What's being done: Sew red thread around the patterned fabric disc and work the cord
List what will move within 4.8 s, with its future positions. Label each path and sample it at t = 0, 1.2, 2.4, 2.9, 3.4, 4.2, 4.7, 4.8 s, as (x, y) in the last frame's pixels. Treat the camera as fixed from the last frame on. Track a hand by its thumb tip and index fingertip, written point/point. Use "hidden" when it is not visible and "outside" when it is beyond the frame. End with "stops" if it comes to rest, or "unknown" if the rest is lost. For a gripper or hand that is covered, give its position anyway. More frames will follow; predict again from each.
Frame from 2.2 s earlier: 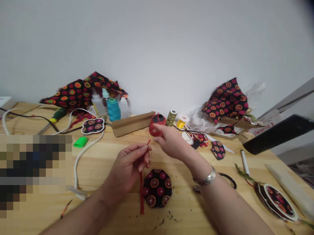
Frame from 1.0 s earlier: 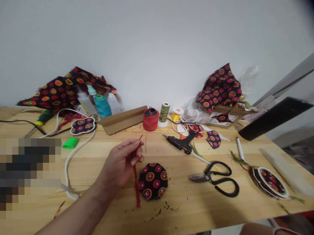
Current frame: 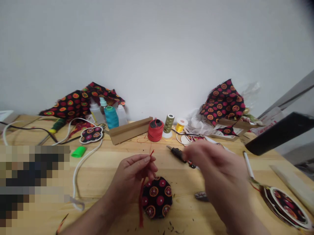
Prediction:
left hand: (152, 158)/(156, 160) (157, 162)/(159, 162) (156, 161)/(159, 163) (158, 161)/(160, 163) (155, 160)/(157, 161) (153, 159)/(153, 157) (151, 157)/(153, 155) (153, 159)/(153, 154)
right hand: (181, 150)/(174, 151) (157, 158)/(155, 156) (157, 160)/(154, 161) (156, 160)/(155, 162) (154, 165)/(150, 167) (154, 166)/(150, 171) stops

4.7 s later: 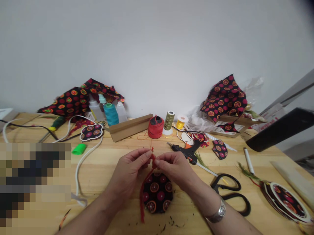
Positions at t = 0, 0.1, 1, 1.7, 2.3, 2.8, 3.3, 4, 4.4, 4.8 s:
left hand: (151, 154)/(153, 151) (153, 156)/(153, 151) (153, 156)/(152, 150) (153, 156)/(152, 150) (153, 156)/(152, 149) (154, 157)/(153, 151) (154, 157)/(153, 151) (155, 159)/(155, 150) (154, 152)/(159, 156) (152, 152)/(157, 157)
right hand: (155, 161)/(151, 167) (155, 161)/(151, 167) (157, 159)/(152, 164) (158, 157)/(154, 163) (156, 158)/(152, 164) (155, 158)/(154, 164) (156, 157)/(154, 163) (156, 156)/(154, 161) (156, 157)/(153, 160) (155, 158)/(153, 163)

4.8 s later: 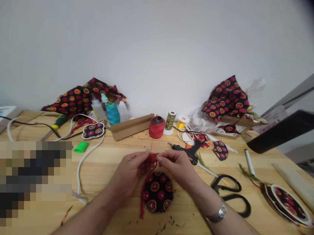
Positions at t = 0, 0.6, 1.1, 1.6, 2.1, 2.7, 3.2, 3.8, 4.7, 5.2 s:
red cord: (147, 178) (147, 177) (148, 177) (148, 176) (152, 171) (153, 182) (158, 160) (140, 188) (140, 184) (141, 183)
left hand: (153, 152)/(158, 156) (155, 156)/(157, 157) (155, 155)/(157, 155) (155, 155)/(157, 155) (151, 152)/(153, 154) (148, 150)/(148, 150) (148, 149)/(148, 151) (159, 158)/(161, 158) (159, 160)/(163, 164) (159, 158)/(161, 162)
right hand: (156, 158)/(154, 162) (156, 160)/(154, 165) (158, 158)/(157, 164) (156, 160)/(153, 162) (154, 175)/(155, 176) outside (236, 161)/(218, 187) (155, 159)/(151, 154) (160, 153)/(158, 159) (160, 154)/(159, 162)

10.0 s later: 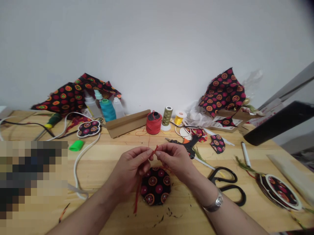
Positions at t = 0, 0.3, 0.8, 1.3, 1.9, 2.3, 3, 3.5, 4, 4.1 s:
red cord: (138, 178) (139, 179) (140, 178) (138, 178) (138, 177) (138, 177) (138, 178) (139, 178) (151, 165) (152, 161)
left hand: (152, 151)/(154, 156) (154, 152)/(155, 156) (154, 151)/(154, 156) (156, 155)/(156, 157) (154, 153)/(154, 157) (153, 152)/(155, 158) (155, 154)/(155, 158) (155, 154)/(156, 160) (156, 156)/(157, 162) (155, 155)/(158, 158)
right hand: (155, 153)/(155, 153) (156, 152)/(156, 153) (156, 152)/(155, 152) (155, 152)/(156, 153) (155, 152)/(155, 153) (155, 152)/(156, 153) (156, 150)/(156, 154) (156, 151)/(158, 153) (159, 147)/(161, 153) (159, 146)/(161, 152)

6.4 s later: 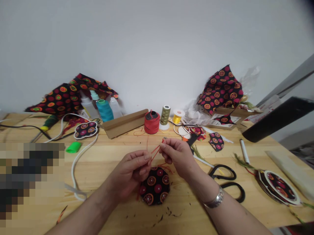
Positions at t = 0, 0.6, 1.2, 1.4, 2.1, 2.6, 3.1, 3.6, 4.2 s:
red cord: (154, 154) (156, 154) (159, 150) (159, 151) (216, 174) (204, 206) (161, 178) stops
black patterned fabric disc: (155, 186) (155, 186) (155, 186) (155, 186) (161, 178) (154, 159) (152, 159) (154, 159) (151, 158)
left hand: (152, 156)/(148, 166) (153, 156)/(149, 167) (147, 153)/(146, 158) (144, 157)/(141, 166) (167, 216)/(156, 212) (159, 170)/(162, 170) (153, 153)/(160, 148) (155, 154)/(158, 148) (154, 154)/(158, 155)
right hand: (159, 144)/(162, 150) (167, 139)/(164, 148) (171, 135)/(174, 142) (173, 133)/(177, 140) (223, 135)/(218, 147) (209, 169)/(204, 176) (158, 152)/(159, 157) (156, 152)/(157, 156) (154, 153)/(155, 156)

